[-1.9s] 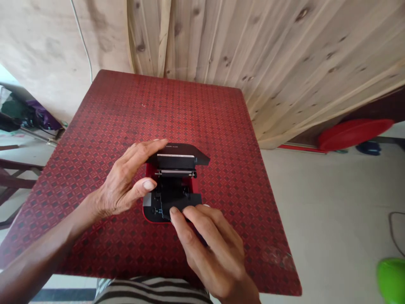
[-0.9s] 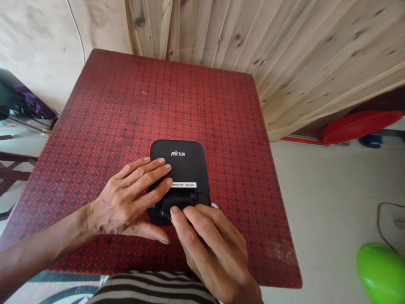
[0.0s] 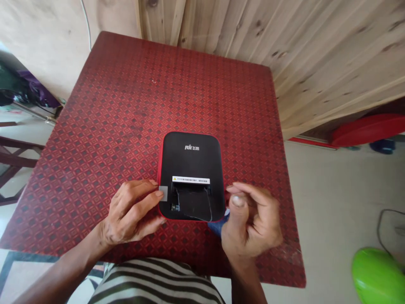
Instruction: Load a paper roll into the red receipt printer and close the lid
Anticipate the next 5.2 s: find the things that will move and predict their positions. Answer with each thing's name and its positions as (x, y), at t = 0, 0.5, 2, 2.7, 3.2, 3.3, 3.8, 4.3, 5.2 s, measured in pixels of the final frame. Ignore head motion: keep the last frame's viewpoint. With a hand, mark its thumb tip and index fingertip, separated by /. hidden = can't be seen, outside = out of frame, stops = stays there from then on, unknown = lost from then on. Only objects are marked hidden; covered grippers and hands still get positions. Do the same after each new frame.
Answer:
red and black receipt printer: (191, 177) (192, 177) (190, 171) (189, 172) (190, 170) (191, 169) (190, 171) (188, 171) (186, 170)
black paper roll with white end: hidden hidden (190, 176) (231, 160) stops
dark blue-black paper roll with white end: (232, 208) (232, 208) (232, 208) (232, 208) (232, 208) (235, 212) (277, 220) (184, 167) (179, 166)
right hand: (232, 194)/(232, 184) (228, 192)/(228, 183) (189, 176)/(185, 170) (221, 164)/(225, 158) (228, 215)/(222, 198) (222, 214)/(216, 197) (251, 218)/(245, 194) (194, 174)/(182, 161) (189, 169)/(181, 171)

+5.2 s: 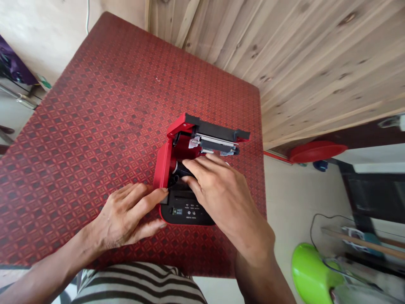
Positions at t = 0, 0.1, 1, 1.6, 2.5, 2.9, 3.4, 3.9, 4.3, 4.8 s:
red and black receipt printer: (189, 174) (188, 174) (191, 173) (198, 177) (197, 180) (197, 180) (198, 180) (196, 180) (193, 181) (191, 178)
dark blue-black paper roll with white end: (184, 170) (183, 169) (189, 173) (195, 179) (195, 179) (195, 179) (195, 179) (195, 179) (189, 170) (183, 168)
left hand: (163, 218)/(167, 194) (163, 218)/(165, 194) (164, 221)/(164, 195) (161, 174)/(159, 130) (187, 228)/(195, 181) (182, 250)/(194, 184) (178, 182)/(206, 168) (192, 160)/(213, 150) (205, 142)/(207, 138) (210, 128)/(203, 125)
right hand: (190, 173)/(182, 174) (188, 170)/(181, 173) (191, 195)/(181, 194) (204, 211)/(195, 203) (204, 219)/(193, 207) (203, 219)/(195, 209) (210, 217)/(204, 207) (197, 216)/(195, 209) (204, 180)/(197, 172) (193, 170)/(187, 159)

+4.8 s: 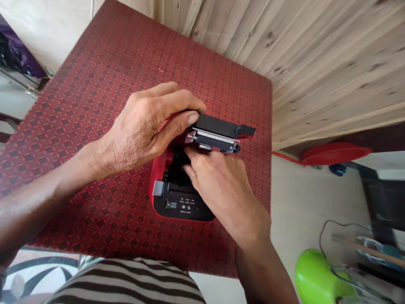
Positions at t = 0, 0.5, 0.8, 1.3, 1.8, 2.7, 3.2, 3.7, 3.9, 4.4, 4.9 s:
left hand: (205, 114)/(201, 114) (209, 113)/(203, 113) (211, 115)/(203, 113) (194, 133)/(204, 128) (195, 136)/(207, 130) (196, 130)/(207, 125) (197, 130)/(205, 125) (193, 141)/(207, 136) (189, 156)/(205, 151) (169, 185)/(186, 178) (174, 246)/(180, 181)
right hand: (191, 164)/(186, 153) (191, 164)/(186, 163) (191, 166)/(184, 161) (192, 193)/(183, 190) (178, 195)/(178, 182) (202, 182)/(190, 177) (200, 186)/(186, 174) (197, 196)/(183, 192) (198, 203)/(188, 199) (199, 206)/(193, 207) (190, 207)/(193, 205)

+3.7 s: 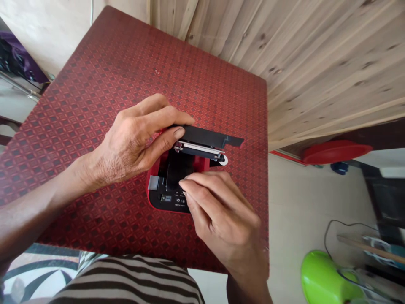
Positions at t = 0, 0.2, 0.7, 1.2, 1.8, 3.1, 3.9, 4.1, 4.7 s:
red and black receipt printer: (182, 170) (181, 171) (185, 169) (186, 168) (186, 172) (186, 164) (185, 167) (184, 158) (181, 162)
left hand: (183, 134)/(197, 130) (180, 148)/(195, 143) (163, 178)/(180, 171) (169, 237)/(174, 174) (167, 229)/(175, 176) (146, 197)/(158, 194) (156, 197)/(156, 182) (152, 196)/(156, 186) (153, 200)/(158, 180)
right hand: (190, 189)/(177, 185) (191, 195)/(181, 192) (193, 199)/(186, 199) (184, 200)/(186, 197) (213, 206)/(222, 201) unknown

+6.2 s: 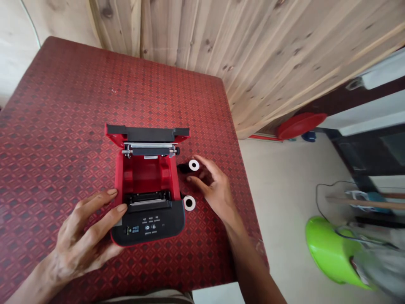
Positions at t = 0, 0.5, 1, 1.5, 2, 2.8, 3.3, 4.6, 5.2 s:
red and black receipt printer: (149, 187) (145, 185) (139, 187) (141, 185) (142, 187) (150, 190) stops
black paper roll with white end: (189, 166) (168, 171) (139, 178) (147, 181) (145, 179) stops
left hand: (118, 227)/(119, 209) (120, 234)/(123, 209) (120, 235)/(117, 202) (118, 235)/(119, 205) (103, 254)/(81, 187) (137, 267)/(142, 193) (138, 265)/(142, 196) (127, 233)/(118, 211) (126, 234)/(117, 213)

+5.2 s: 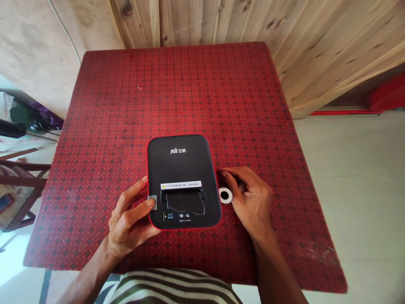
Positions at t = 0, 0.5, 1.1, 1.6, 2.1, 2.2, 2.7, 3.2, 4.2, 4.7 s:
red and black receipt printer: (183, 182) (183, 179) (180, 174) (180, 176) (176, 174) (175, 173) (176, 173) (180, 173) stops
black paper roll with white end: (175, 171) (175, 171) (172, 165) (197, 179) (215, 152) stops
dark blue-black paper roll with white end: (225, 194) (225, 194) (225, 194) (225, 194) (225, 194) (225, 194) (223, 196) (256, 262) (170, 172) (169, 171)
left hand: (161, 221)/(153, 202) (166, 220)/(153, 205) (163, 221)/(150, 202) (162, 218)/(149, 198) stops
right hand: (224, 172)/(218, 173) (224, 173)/(218, 175) (171, 169)/(167, 169) (193, 180)/(189, 172) (212, 157)/(213, 149) (214, 161)/(215, 147) (216, 201)/(217, 187) (242, 259)/(220, 225) (180, 169)/(174, 172) (180, 171)/(170, 171)

